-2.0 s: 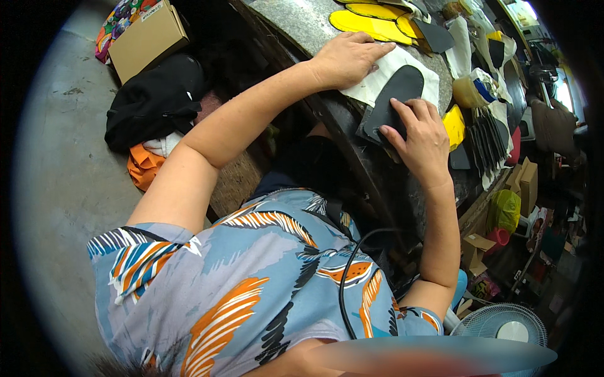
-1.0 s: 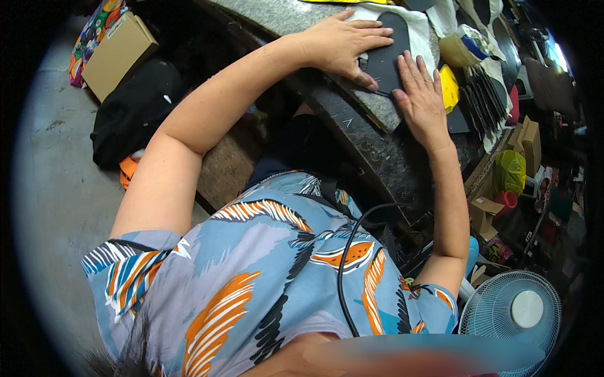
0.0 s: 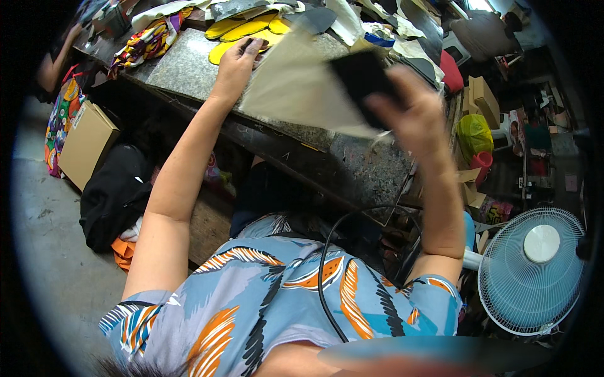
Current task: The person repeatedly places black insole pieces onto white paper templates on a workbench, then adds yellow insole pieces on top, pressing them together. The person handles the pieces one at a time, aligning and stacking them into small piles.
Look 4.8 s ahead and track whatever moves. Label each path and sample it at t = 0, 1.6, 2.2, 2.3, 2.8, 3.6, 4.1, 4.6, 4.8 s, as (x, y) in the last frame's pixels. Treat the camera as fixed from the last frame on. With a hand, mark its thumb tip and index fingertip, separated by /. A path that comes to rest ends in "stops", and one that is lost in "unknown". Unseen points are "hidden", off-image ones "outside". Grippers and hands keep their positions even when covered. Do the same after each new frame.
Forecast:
black insole piece: (364, 85) (430, 61) (420, 59) (420, 59) (420, 59) hidden hidden hidden hidden
white sheet with grey strip: (302, 87) (413, 42) (413, 42) (413, 42) (413, 42) hidden hidden hidden hidden
white sheet with grey strip: hidden hidden outside outside outside outside outside (285, 78) (306, 95)
left hand: (260, 40)/(265, 43) (378, 154)/(380, 146) unknown
right hand: (375, 106)/(373, 79) (411, 93)/(418, 55) (326, 61)/(320, 31) (303, 68)/(294, 41) (261, 37)/(255, 20) (243, 60)/(233, 39) (308, 12)/(310, 5) (349, 59)/(352, 28) (341, 95)/(322, 64)

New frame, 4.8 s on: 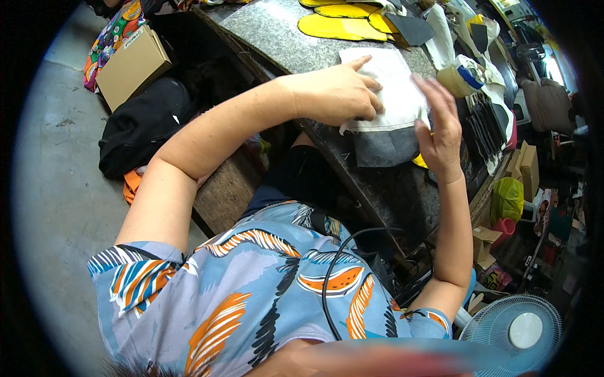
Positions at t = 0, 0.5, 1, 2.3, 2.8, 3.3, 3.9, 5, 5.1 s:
white sheet with grey strip: (385, 102) (386, 96) (373, 99) stops
black insole piece with yellow back: (340, 27) (340, 27) (351, 31) (343, 25) (436, 10) (453, 8) (391, 17) outside (368, 2)
black insole piece with yellow back: (344, 10) (344, 10) (344, 10) (381, 4) (371, 4) (410, 19) (355, 32) (319, 0) (300, 5)
left hand: (344, 109)/(360, 116) (370, 116)/(385, 86) (353, 62)/(355, 38) outside (347, 5)/outside (414, 12)/(409, 1) (343, 21)/(346, 17) outside outside
right hand: (421, 118)/(418, 82) (417, 137)/(405, 115) (400, 48)/(393, 39) (352, 35)/(339, 14) (444, 20)/(449, 11) (472, 27)/(479, 22) (418, 18)/(412, 15) (388, 3)/(389, 3) (392, 3)/(393, 3)

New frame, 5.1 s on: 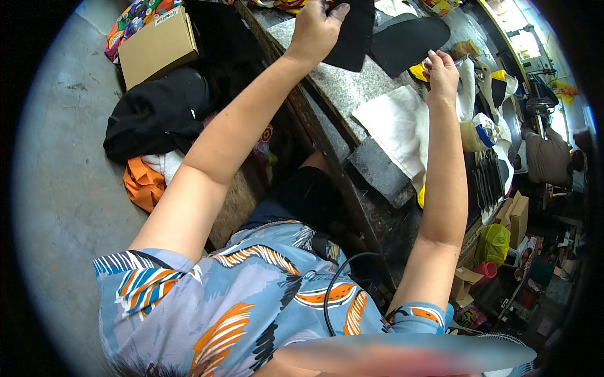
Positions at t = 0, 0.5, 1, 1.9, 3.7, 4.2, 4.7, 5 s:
white sheet with grey strip: (392, 138) (392, 138) (411, 126) (408, 124) (399, 89) stops
black insole piece with yellow back: (409, 44) (428, 67) (464, 130) (416, 211) (408, 128) stops
black insole piece with yellow back: (349, 33) (330, 32) (334, 44) stops
left hand: (348, 11)/outside (376, 63)/(387, 33) (393, 119)/(405, 109) (385, 136)/(401, 112) (367, 127)/(392, 88) (365, 129)/(392, 88) (365, 128)/(391, 90) (377, 133)/(392, 90)
right hand: (429, 49)/(429, 48) (444, 76)/(446, 70) (472, 131)/(469, 124) (426, 191)/(418, 164) (431, 115)/(428, 110) stops

